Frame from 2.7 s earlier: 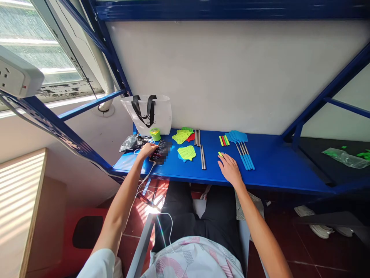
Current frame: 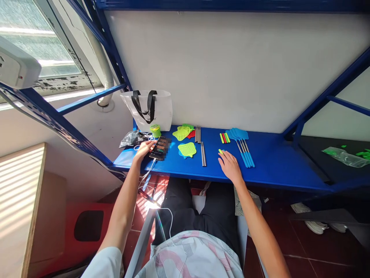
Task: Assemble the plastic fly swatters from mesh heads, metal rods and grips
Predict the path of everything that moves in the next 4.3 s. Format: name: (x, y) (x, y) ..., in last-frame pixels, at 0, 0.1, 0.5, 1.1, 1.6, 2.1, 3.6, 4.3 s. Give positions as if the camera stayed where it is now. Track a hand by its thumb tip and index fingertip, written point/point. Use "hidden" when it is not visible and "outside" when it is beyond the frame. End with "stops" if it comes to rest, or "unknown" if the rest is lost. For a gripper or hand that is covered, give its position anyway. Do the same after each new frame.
left hand: (158, 141)/(158, 142) (157, 141)/(157, 140) (157, 142)/(156, 139) (156, 144)/(155, 139) (157, 154)/(156, 140) (157, 154)/(156, 140) (153, 147)/(155, 142) (159, 147)/(154, 140)

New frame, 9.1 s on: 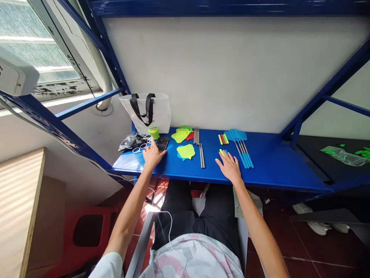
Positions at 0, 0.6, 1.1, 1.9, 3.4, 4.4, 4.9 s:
metal rod: (201, 156) (201, 156) (201, 156) (201, 153) (184, 150) (185, 152) (186, 156)
lime green plastic grip: (221, 152) (221, 152) (221, 152) (221, 152) (221, 152) (210, 163) (210, 164)
left hand: (168, 150)/(153, 137) (188, 158)/(186, 152) (184, 155)/(186, 150) (204, 167)/(206, 159) (195, 154)/(194, 156) (196, 155)/(194, 156) (200, 160)/(198, 159)
right hand: (217, 159)/(218, 152) (217, 159)/(219, 152) (217, 159)/(219, 151) (217, 159)/(219, 152) (217, 159)/(219, 151) (208, 162)/(205, 160) (208, 163)/(203, 161)

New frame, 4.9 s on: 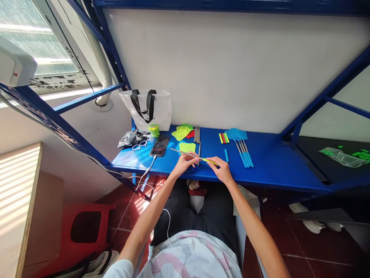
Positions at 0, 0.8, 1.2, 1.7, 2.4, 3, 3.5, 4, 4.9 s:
metal rod: (187, 154) (193, 157) (210, 149) stops
metal rod: (199, 152) (199, 152) (199, 152) (201, 156) (181, 148) (186, 151) stops
blue plastic grip: (227, 155) (227, 155) (227, 155) (227, 155) (225, 155) (209, 156) (223, 152) (222, 156) (213, 161)
left hand: (200, 158)/(199, 158) (202, 158)/(202, 167) (201, 160)/(200, 159) (198, 161)/(193, 164) (189, 147)/(187, 151) (192, 150)/(192, 152) stops
right hand: (208, 162)/(204, 160) (205, 165)/(203, 163) (212, 158)/(214, 164) (209, 158)/(213, 155) (226, 157)/(229, 160) (213, 159)/(215, 159) (220, 155)/(222, 155) (217, 157)/(219, 157) (211, 163)/(211, 159)

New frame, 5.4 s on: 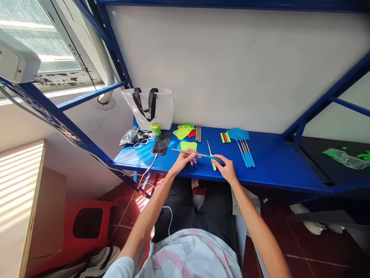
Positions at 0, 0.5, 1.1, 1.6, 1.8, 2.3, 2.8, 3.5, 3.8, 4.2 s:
metal rod: (189, 153) (195, 159) (212, 148) stops
blue plastic grip: (215, 159) (208, 166) (215, 160) (213, 163) (213, 163) (213, 163) (212, 163) (216, 164) stops
left hand: (196, 153)/(196, 154) (204, 162)/(202, 169) (195, 154)/(195, 157) (188, 153)/(188, 152) (189, 155)/(189, 151) (189, 155)/(191, 151) (189, 155)/(191, 151) (189, 155)/(190, 151) (189, 155)/(190, 151) (193, 159)/(192, 152)
right hand: (212, 160)/(211, 157) (206, 167)/(204, 164) (216, 161)/(214, 157) (219, 157)/(215, 156) (222, 157)/(217, 155) (220, 159)/(213, 152) (217, 161)/(208, 156) (218, 160)/(210, 154) (217, 159)/(211, 152) (216, 160)/(209, 155)

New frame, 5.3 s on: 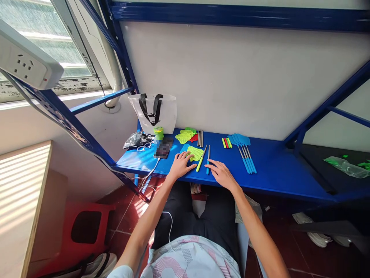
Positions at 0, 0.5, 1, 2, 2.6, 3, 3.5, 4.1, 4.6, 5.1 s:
lime green mesh swatter head: (195, 154) (195, 153) (195, 153) (195, 153) (195, 153) (195, 154) (195, 156) (194, 162) (189, 158) (189, 159)
metal rod: (205, 151) (205, 151) (205, 151) (205, 151) (205, 151) (205, 151) (207, 153) (213, 153) (209, 159) (211, 155)
metal rod: (209, 152) (210, 152) (210, 152) (210, 152) (210, 152) (210, 152) (210, 153) (216, 152) (212, 158) (218, 152)
lime green plastic grip: (199, 164) (199, 164) (199, 164) (199, 164) (199, 164) (199, 164) (204, 167) (217, 164) (223, 165) (224, 163)
blue plastic grip: (208, 168) (209, 167) (209, 167) (209, 167) (209, 167) (209, 167) (210, 164) (220, 168) (223, 162) hidden
left hand: (196, 164)/(195, 156) (194, 162)/(195, 156) (194, 162)/(195, 156) (194, 161)/(195, 156) (194, 161)/(194, 156) (194, 161)/(193, 157) (192, 159)/(193, 159) (196, 163)/(190, 153) (191, 153)/(183, 156) (185, 150)/(183, 151)
right hand: (213, 168)/(204, 164) (220, 164)/(214, 160) (220, 164)/(213, 160) (220, 164)/(213, 160) (220, 164)/(214, 160) (220, 164)/(214, 160) (208, 167)/(201, 163) (217, 165)/(215, 163) (220, 163)/(220, 164) (223, 162)/(219, 160)

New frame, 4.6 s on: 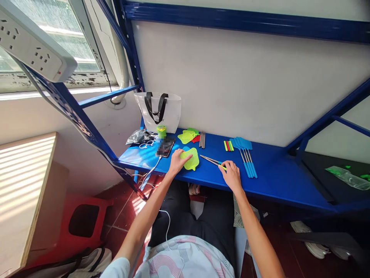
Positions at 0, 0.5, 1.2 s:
lime green mesh swatter head: (190, 158) (189, 160) (186, 150)
metal rod: (213, 160) (219, 155) (219, 155)
left hand: (192, 154)/(185, 156) (186, 150)/(184, 151) (184, 148)/(182, 142)
right hand: (220, 165)/(221, 167) (223, 164)/(219, 163) (216, 167)/(213, 163)

